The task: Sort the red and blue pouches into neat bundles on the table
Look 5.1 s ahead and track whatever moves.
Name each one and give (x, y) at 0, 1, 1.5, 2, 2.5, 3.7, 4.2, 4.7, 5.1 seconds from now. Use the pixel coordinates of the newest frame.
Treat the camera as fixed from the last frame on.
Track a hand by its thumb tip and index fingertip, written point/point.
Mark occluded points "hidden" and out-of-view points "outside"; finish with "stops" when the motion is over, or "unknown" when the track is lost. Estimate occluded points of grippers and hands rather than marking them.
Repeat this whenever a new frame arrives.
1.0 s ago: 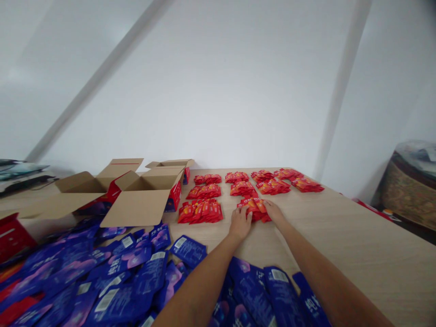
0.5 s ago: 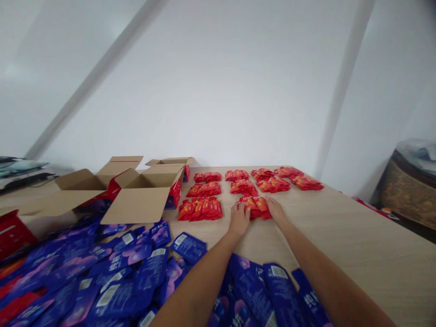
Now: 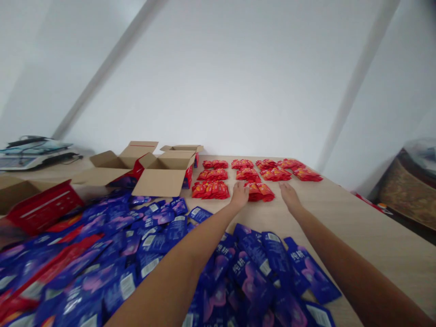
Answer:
stack of red pouches: hidden hidden (103, 247) (120, 237) (185, 272) (213, 278) (201, 292) stops
left hand: (247, 187)/(247, 182) (103, 250)/(102, 245) (105, 254)/(102, 251) (120, 240)/(117, 239) (187, 254)/(190, 247) (130, 231)/(119, 228) unknown
right hand: (279, 185)/(275, 184) (227, 272)/(227, 252) (228, 272)/(229, 251) (230, 266)/(231, 251) (178, 278)/(184, 250) (220, 262)/(210, 260) (208, 273)/(208, 264) (207, 275)/(207, 267) (208, 273)/(208, 268)

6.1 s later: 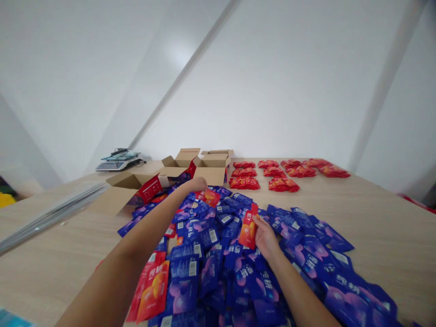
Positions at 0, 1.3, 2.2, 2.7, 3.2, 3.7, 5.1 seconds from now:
red pouch: (208, 196) (248, 216) hidden hidden hidden hidden hidden
red pouch: hidden (166, 205) (166, 205) (166, 205) (181, 199) (197, 193) hidden
left hand: (204, 190)/(205, 189) (251, 208)/(250, 207) (241, 207)/(245, 201) (182, 201)/(177, 199) unknown
right hand: (253, 218)/(253, 215) (246, 221)/(245, 222) (242, 224)/(240, 223) (245, 220)/(244, 221) (245, 220)/(244, 219) (246, 220)/(245, 220) (246, 220)/(250, 215)

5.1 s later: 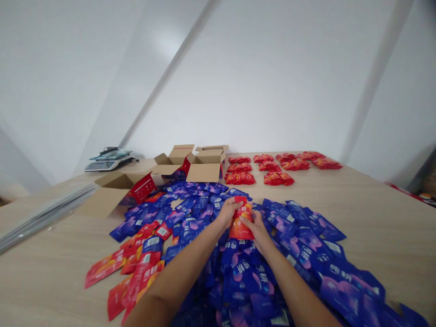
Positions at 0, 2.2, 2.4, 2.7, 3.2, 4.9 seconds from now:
red pouch: (154, 197) hidden hidden (180, 187) hidden hidden
right hand: (241, 217)/(246, 210) (238, 217)/(238, 217) (238, 218)/(238, 217) (239, 218)/(238, 217) (245, 215)/(243, 211) (238, 219)/(240, 213)

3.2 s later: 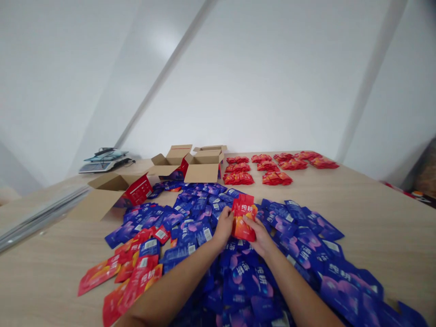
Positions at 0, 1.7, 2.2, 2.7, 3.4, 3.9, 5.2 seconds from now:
stack of red pouches: (244, 219) (240, 223) (240, 221) (240, 220) (252, 216) (246, 217) (243, 221)
red pouch: (176, 189) (176, 189) (176, 189) (190, 194) (227, 209) (237, 214) hidden
left hand: (234, 210)/(233, 215) (222, 189)/(222, 192) unknown
right hand: (245, 216)/(243, 212) (237, 220)/(239, 214) (238, 217)/(239, 214) (239, 217)/(240, 214) (252, 211)/(250, 212) (247, 214)/(246, 210) (241, 218)/(246, 211)

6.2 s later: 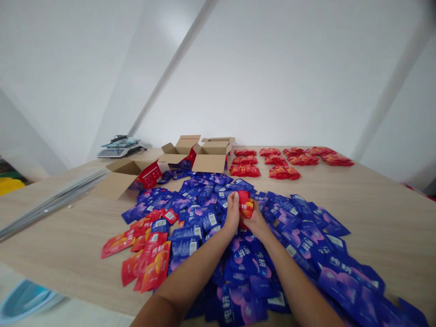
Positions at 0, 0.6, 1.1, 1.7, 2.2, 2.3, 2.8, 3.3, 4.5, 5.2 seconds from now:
stack of red pouches: (245, 205) (256, 205) (256, 205) (256, 204) (257, 204) (257, 204) (252, 205) (248, 207) (250, 206) (252, 205)
red pouch: (157, 266) (166, 254) (171, 246) (188, 223) (184, 223) (185, 224) (225, 202) (239, 202) hidden hidden
red pouch: hidden hidden hidden hidden hidden hidden (182, 218) (182, 218) (185, 206) (228, 207)
left hand: (237, 195)/(240, 194) (186, 216)/(182, 207) (177, 218)/(166, 213) (186, 205)/(182, 200) (187, 223)/(179, 218) (187, 224)/(180, 219) (222, 197)/(219, 199) (242, 193)/(245, 191) (183, 205)/(183, 200) (218, 209)/(223, 210)
right hand: (239, 216)/(246, 201) (249, 206)/(254, 199) stops

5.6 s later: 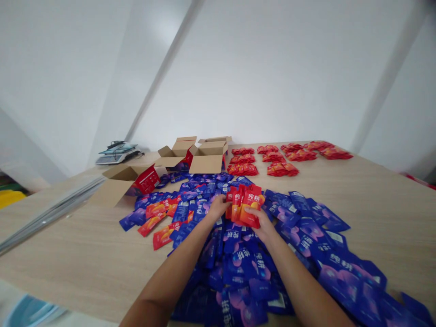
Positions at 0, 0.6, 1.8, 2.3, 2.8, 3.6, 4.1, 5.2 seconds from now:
stack of red pouches: (247, 205) (247, 207) (248, 206) (248, 206) (254, 198) (322, 174) (314, 191) (311, 184)
red pouch: (157, 210) (157, 210) (161, 210) (165, 209) (209, 195) (298, 167) (298, 184) (295, 172)
left hand: (232, 203)/(231, 203) (247, 194)/(244, 192) (174, 209)/(172, 211) (169, 206)/(167, 205) unknown
right hand: (246, 209)/(244, 201) (242, 212)/(243, 201) (245, 209)/(249, 200) (246, 209)/(249, 201) (254, 197)/(254, 197) (322, 176)/(320, 175) (320, 190)/(316, 188) (316, 186)/(312, 183)

